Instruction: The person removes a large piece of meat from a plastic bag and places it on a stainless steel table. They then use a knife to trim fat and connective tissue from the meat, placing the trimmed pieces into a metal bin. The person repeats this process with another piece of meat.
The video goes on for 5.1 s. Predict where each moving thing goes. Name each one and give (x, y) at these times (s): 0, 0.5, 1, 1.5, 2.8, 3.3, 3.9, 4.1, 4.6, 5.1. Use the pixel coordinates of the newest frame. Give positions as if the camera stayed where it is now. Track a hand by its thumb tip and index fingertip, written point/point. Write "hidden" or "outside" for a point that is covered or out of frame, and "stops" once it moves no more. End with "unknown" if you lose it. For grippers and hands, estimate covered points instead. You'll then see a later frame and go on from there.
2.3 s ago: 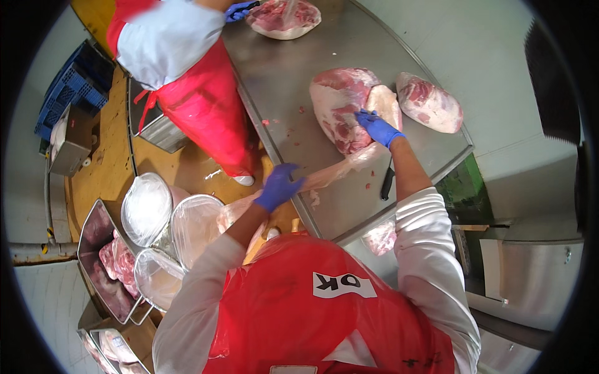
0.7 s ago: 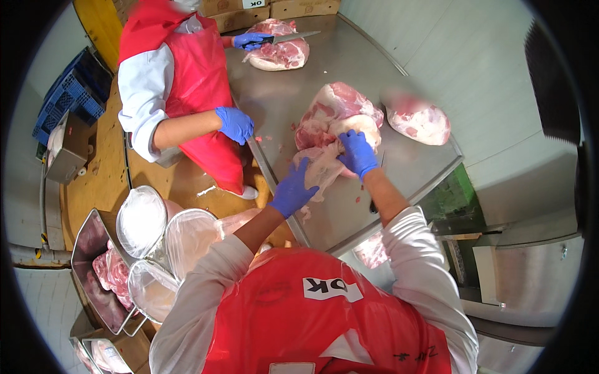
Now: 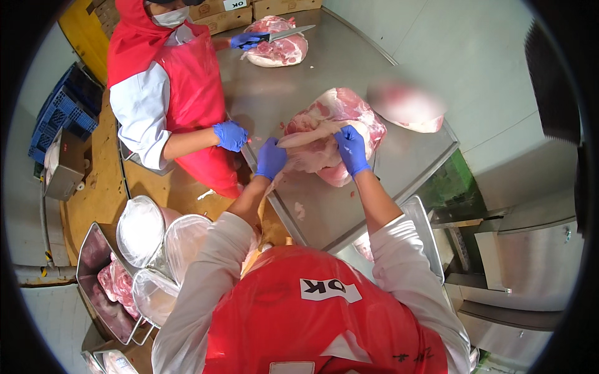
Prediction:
clear plastic meat bag: (309, 148) (301, 157) (314, 152) (296, 141) (328, 139) (330, 129) (341, 122) (347, 135) (337, 122) (330, 124)
black-handled butcher knife: (370, 188) (370, 188) (378, 175) (353, 193) (373, 132) (477, 147) (392, 152) (391, 106) (398, 160) (364, 209)
left hand: (283, 148)/(279, 139) (291, 182)/(281, 176) (311, 166)/(302, 163) (282, 139)/(282, 144) (342, 142)/(338, 115) (328, 106)/(329, 103) (352, 99)/(346, 108) (369, 110)/(364, 117) (347, 91)/(342, 98) (323, 83)/(328, 85)
right hand: (336, 133)/(339, 137) (352, 147)/(357, 134) (366, 192)/(375, 189) (355, 217)/(356, 215) (361, 155)/(368, 148) (450, 170)/(452, 171) (383, 172)/(384, 170) (387, 136)/(384, 133) (399, 188)/(401, 186) (372, 224)/(379, 225)

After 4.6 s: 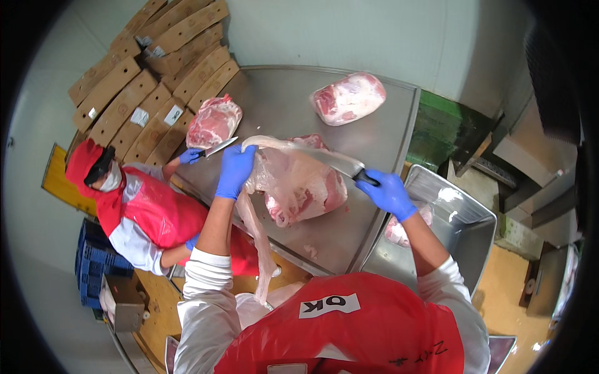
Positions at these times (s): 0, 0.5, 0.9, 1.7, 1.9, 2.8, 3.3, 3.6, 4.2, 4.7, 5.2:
large raw pork leg cut: (305, 182) (305, 182) (298, 178) (297, 175) (293, 178) (282, 187) (280, 190) (280, 188) (282, 181) (289, 190) (302, 194)
clear plastic meat bag: (267, 173) (260, 180) (257, 184) (266, 215) (281, 229) (264, 249) (275, 260) (276, 279) (268, 267) (277, 234) (289, 228)
black-handled butcher knife: (337, 164) (360, 217) (358, 205) (354, 185) stops
left hand: (255, 145)/(258, 152) (231, 157)/(237, 153) (229, 159)/(230, 164) (264, 239)/(265, 248) (268, 261)/(263, 265) (248, 262)/(253, 266) (267, 277)/(272, 277) (264, 303)/(269, 303) (253, 307)/(256, 306) (282, 253)/(261, 234) (284, 235)/(285, 230)
right hand: (360, 185)/(364, 181) (376, 225)/(386, 220) (327, 187)/(335, 159) (270, 177)/(271, 174) (295, 199)/(295, 196) (286, 236)/(277, 216) (279, 236)/(271, 234) (268, 207)/(264, 203) (283, 220)/(283, 218) (299, 220)/(303, 220) (311, 235)/(305, 230)

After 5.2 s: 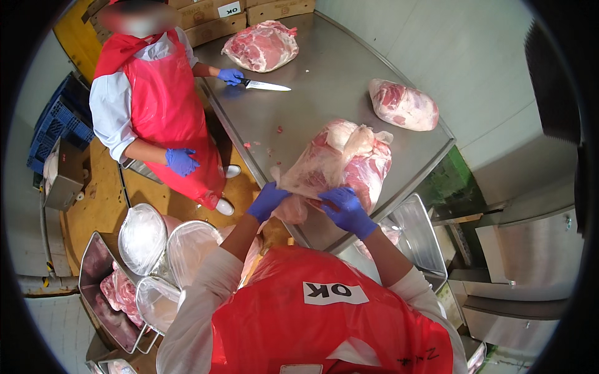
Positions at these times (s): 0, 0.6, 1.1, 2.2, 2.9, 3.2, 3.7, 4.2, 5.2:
large raw pork leg cut: (346, 164) (348, 159) (354, 153) (310, 112) (309, 128) (320, 133) (335, 125) (344, 132) (346, 141)
clear plastic meat bag: (302, 185) (306, 186) (311, 180) (287, 172) (277, 177) (290, 178) (296, 174) (286, 176) (277, 161)
left hand: (291, 188)/(291, 183) (295, 170)/(301, 170) (303, 176)/(307, 172) (267, 184)/(273, 181) (274, 190)/(280, 187) (284, 183)/(289, 194) (292, 189)/(291, 203) (278, 204)/(277, 212) (265, 158)/(268, 167)
right hand: (326, 205)/(323, 197) (323, 194)/(320, 183) (322, 163)/(317, 152) (317, 146)/(312, 141) (287, 168)/(285, 161) (297, 157)/(298, 153) (299, 146)/(299, 141) (296, 147)/(292, 136) (316, 135)/(314, 128)

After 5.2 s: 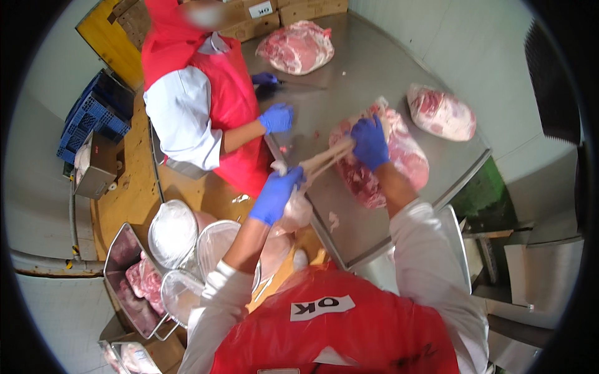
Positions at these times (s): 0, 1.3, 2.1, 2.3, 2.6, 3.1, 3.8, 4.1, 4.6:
large raw pork leg cut: (384, 154) (389, 140) (373, 127) stops
clear plastic meat bag: (314, 168) (327, 174) (312, 201) (300, 204) (298, 202) (297, 206) (286, 205) (270, 213) (269, 214)
left hand: (301, 166)/(304, 175) (319, 170)/(325, 179) (312, 184)/(316, 185) (304, 181)/(307, 180) (300, 177)/(303, 179) (301, 183)/(304, 187) (285, 183)/(289, 186) (271, 188)/(274, 190) (260, 210)/(264, 211)
right hand: (355, 143)/(352, 135) (354, 133)/(352, 113) (350, 130)/(345, 114) (348, 136)/(341, 116) (345, 136)/(335, 117) (339, 134)/(331, 117) (344, 130)/(337, 116) (344, 130)/(337, 114) (341, 131)/(333, 115)

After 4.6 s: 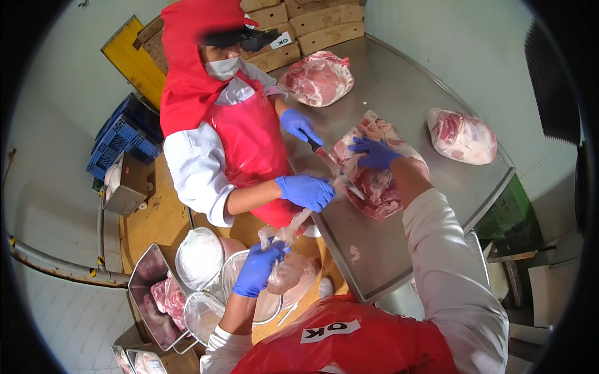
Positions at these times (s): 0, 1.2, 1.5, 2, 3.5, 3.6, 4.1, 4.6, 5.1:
large raw pork leg cut: (379, 166) (379, 166) (379, 166) (379, 166) (379, 166) (379, 166) (364, 163) (399, 170) (387, 176)
clear plastic meat bag: (288, 248) (289, 242) (281, 247) (274, 249) (263, 242) (261, 245) (231, 258) (146, 294) (228, 286)
left hand: (280, 244)/(284, 245) (279, 242)/(285, 245) (272, 245)/(277, 247) (269, 243)/(273, 247) (253, 244)/(257, 245) (253, 246)/(257, 247) (213, 262)/(215, 259) (106, 286)/(107, 279) (210, 296)/(212, 299)
right hand: (362, 165)/(354, 149) (369, 165)/(362, 148) (361, 165)/(354, 148) (358, 163)/(352, 147) (356, 161)/(350, 145) (356, 160)/(350, 144) (364, 150)/(361, 135) (403, 144)/(401, 131) (394, 199)/(413, 173)

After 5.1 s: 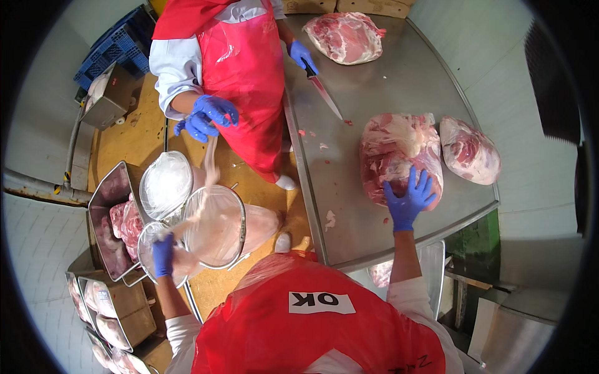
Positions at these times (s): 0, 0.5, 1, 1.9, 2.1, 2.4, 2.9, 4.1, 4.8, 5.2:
large raw pork leg cut: (401, 159) (384, 123) (382, 94) stops
clear plastic meat bag: (190, 227) (226, 226) hidden hidden hidden hidden hidden hidden hidden hidden
black-handled butcher knife: (405, 211) (405, 211) (405, 211) (405, 211) (410, 205) (449, 204) stops
left hand: (169, 236)/(171, 239) (218, 229)/(214, 226) (229, 220)/(226, 214) (282, 233)/(279, 220) (282, 237)/(277, 224) (274, 245)/(268, 234) (264, 252)/(258, 243) (224, 247)/(224, 239) (198, 291)/(194, 286) (203, 311)/(198, 306)
right hand: (387, 181)/(415, 163) (385, 153)/(407, 139) (388, 262)/(396, 258) (395, 244)/(404, 240) (398, 221)/(407, 217) (440, 213)/(444, 214) (373, 217)/(388, 204) (409, 298)/(410, 293) (327, 152)/(330, 149) (307, 139)/(305, 136)

